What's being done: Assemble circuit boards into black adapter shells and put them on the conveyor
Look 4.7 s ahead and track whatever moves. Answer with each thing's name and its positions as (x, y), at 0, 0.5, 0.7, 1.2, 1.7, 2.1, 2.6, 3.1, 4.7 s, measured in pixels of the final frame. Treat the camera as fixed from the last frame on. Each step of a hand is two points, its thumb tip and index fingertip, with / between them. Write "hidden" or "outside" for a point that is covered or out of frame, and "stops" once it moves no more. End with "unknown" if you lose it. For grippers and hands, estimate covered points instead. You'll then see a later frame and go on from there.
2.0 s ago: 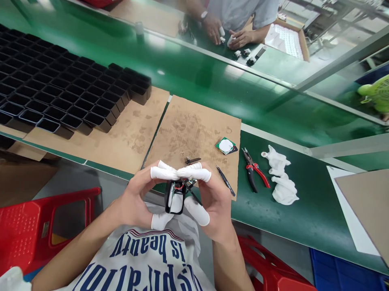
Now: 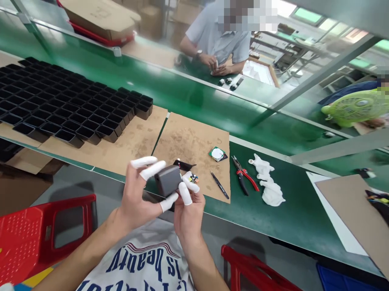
black adapter shell: (168, 180) (178, 199) (180, 199) (177, 154) (189, 135) (189, 141) (189, 143) (190, 146) (191, 143)
circuit board with black plug cap: (181, 167) (171, 183) (174, 181) (174, 141) (187, 127) (188, 131) stops
black tweezers: (220, 185) (220, 185) (220, 185) (221, 186) (220, 149) (214, 155) (208, 157) (201, 157) (205, 150)
left hand: (171, 190)/(164, 165) (180, 209)/(173, 194) (183, 210)/(175, 195) (181, 160)/(172, 152) (197, 138)/(186, 133) (193, 145)/(185, 138) (193, 149)/(186, 140) (193, 151)/(189, 142) (184, 151)/(188, 142)

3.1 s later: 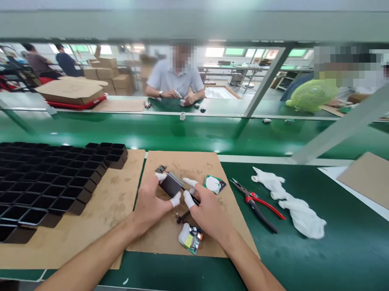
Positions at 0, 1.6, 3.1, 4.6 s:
circuit board with black plug cap: (161, 171) (167, 169) hidden (166, 179)
black tweezers: (190, 195) (192, 184) (181, 189) hidden
left hand: (177, 192)/(169, 181) (169, 193)/(169, 180) (170, 196)/(169, 190) (168, 193)/(164, 186)
right hand: (187, 192)/(180, 184) (188, 190)/(180, 179) (175, 186)/(170, 181) (175, 190)/(169, 194)

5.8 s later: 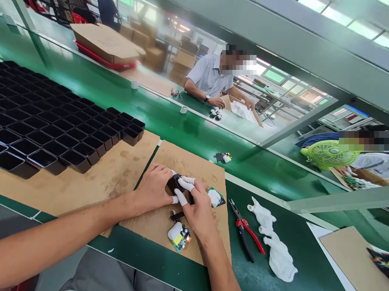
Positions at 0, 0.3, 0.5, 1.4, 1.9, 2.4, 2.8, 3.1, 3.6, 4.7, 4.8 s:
black adapter shell: (174, 185) (171, 184) (171, 184) (165, 186) (170, 189) (212, 191) (250, 192) (212, 198) (216, 194) (185, 191) (187, 193)
circuit board with black plug cap: (176, 179) (173, 179) (172, 179) (166, 181) (171, 185) (205, 193) (208, 192) (212, 191) (218, 193) (187, 188) (188, 190)
left hand: (173, 192)/(174, 183) (173, 192)/(173, 184) (173, 192)/(173, 184) (168, 191)/(169, 186) (170, 191)/(170, 186) (179, 193)/(179, 174) (179, 193)/(182, 181) (182, 192)/(185, 181) (184, 192)/(182, 182) (163, 152)/(163, 157) (164, 154)/(163, 160)
right hand: (179, 189)/(175, 180) (179, 189)/(173, 184) (183, 193)/(173, 186) (175, 190)/(172, 195) (178, 192)/(172, 192) (206, 185)/(203, 178) (227, 186)/(216, 183) (183, 196)/(192, 186) (188, 195)/(194, 188) (175, 188)/(171, 185) (180, 186)/(177, 180)

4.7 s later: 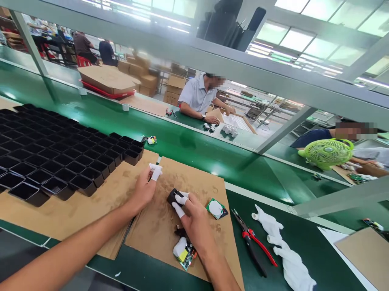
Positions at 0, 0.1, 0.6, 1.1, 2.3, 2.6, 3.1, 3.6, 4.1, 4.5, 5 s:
black adapter shell: (175, 199) (175, 199) (183, 190) (198, 193) (212, 163) (207, 164) stops
circuit board with black plug cap: (175, 196) (174, 196) (183, 186) (198, 186) (213, 158) (208, 160) stops
circuit board with black plug cap: (216, 209) (216, 209) (216, 209) (216, 209) (216, 209) (214, 212) (200, 197) (201, 198) (200, 199) (198, 199) (192, 195)
left hand: (161, 170)/(162, 174) (162, 172)/(162, 177) (163, 176)/(163, 182) (163, 177)/(162, 182) (169, 184)/(169, 188) (173, 189)/(171, 190) (170, 187)/(168, 186) (170, 190)/(169, 189) (171, 191)/(169, 189) (172, 192)/(170, 190) (177, 195)/(174, 192)
right hand: (175, 204)/(171, 201) (179, 201)/(175, 195) (183, 200)/(181, 190) (195, 195)/(190, 189) (213, 161)/(217, 157) (209, 216)/(214, 204) (204, 205)/(208, 194) (196, 203)/(197, 193) (196, 203)/(199, 197) (197, 206)/(197, 204) (197, 205)/(187, 194)

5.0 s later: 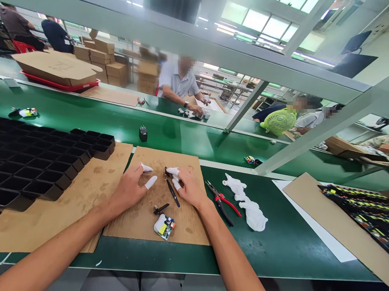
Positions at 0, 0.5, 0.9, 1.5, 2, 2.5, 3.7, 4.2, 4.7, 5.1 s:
circuit board with black plug cap: (171, 174) (174, 175) (177, 176) (183, 166) (183, 178) (181, 176) stops
black adapter shell: (102, 151) (102, 151) (102, 151) (99, 153) (145, 175) (146, 179) (149, 186) (150, 223) (148, 224) (147, 225)
circuit board with black plug cap: (252, 161) (252, 161) (252, 161) (252, 161) (252, 161) (216, 152) (187, 152) (186, 165) (181, 168) (180, 168)
left hand: (154, 176)/(152, 174) (166, 170)/(165, 171) (162, 172)/(161, 168) (110, 155)/(108, 152) (146, 181)/(144, 183) (150, 185)/(151, 166) (154, 195)/(152, 179) (148, 219)/(156, 211) unknown
right hand: (176, 181)/(166, 173) (174, 183)/(171, 169) (171, 180)/(173, 171) (177, 169)/(178, 169) (175, 183)/(181, 175) (212, 152)/(217, 149) (192, 154)/(193, 163) (190, 169)/(192, 170) (186, 173)/(188, 173) (185, 173)/(187, 174)

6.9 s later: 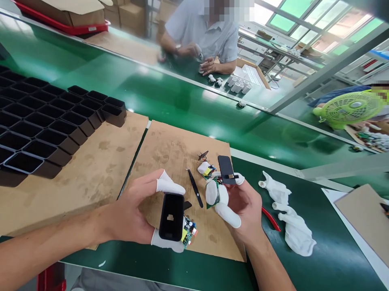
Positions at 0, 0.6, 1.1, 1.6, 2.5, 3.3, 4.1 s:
black adapter shell: (172, 217) (162, 202) (170, 190) (165, 186) (180, 209) (177, 209) (177, 208)
circuit board with black plug cap: (218, 188) (215, 194) (214, 192) (214, 191) (210, 218) (197, 213) (196, 212)
left hand: (187, 250)/(185, 197) (185, 221)/(166, 194) (170, 192)/(176, 179) (170, 197)/(168, 175) (185, 217)/(192, 191) (184, 217)/(189, 191) (184, 215)/(187, 191)
right hand: (206, 206)/(216, 186) (204, 221)/(216, 185) (207, 215)/(212, 181) (205, 211)/(212, 179) (205, 272)/(207, 198) (185, 254)/(193, 214) (183, 248)/(194, 211)

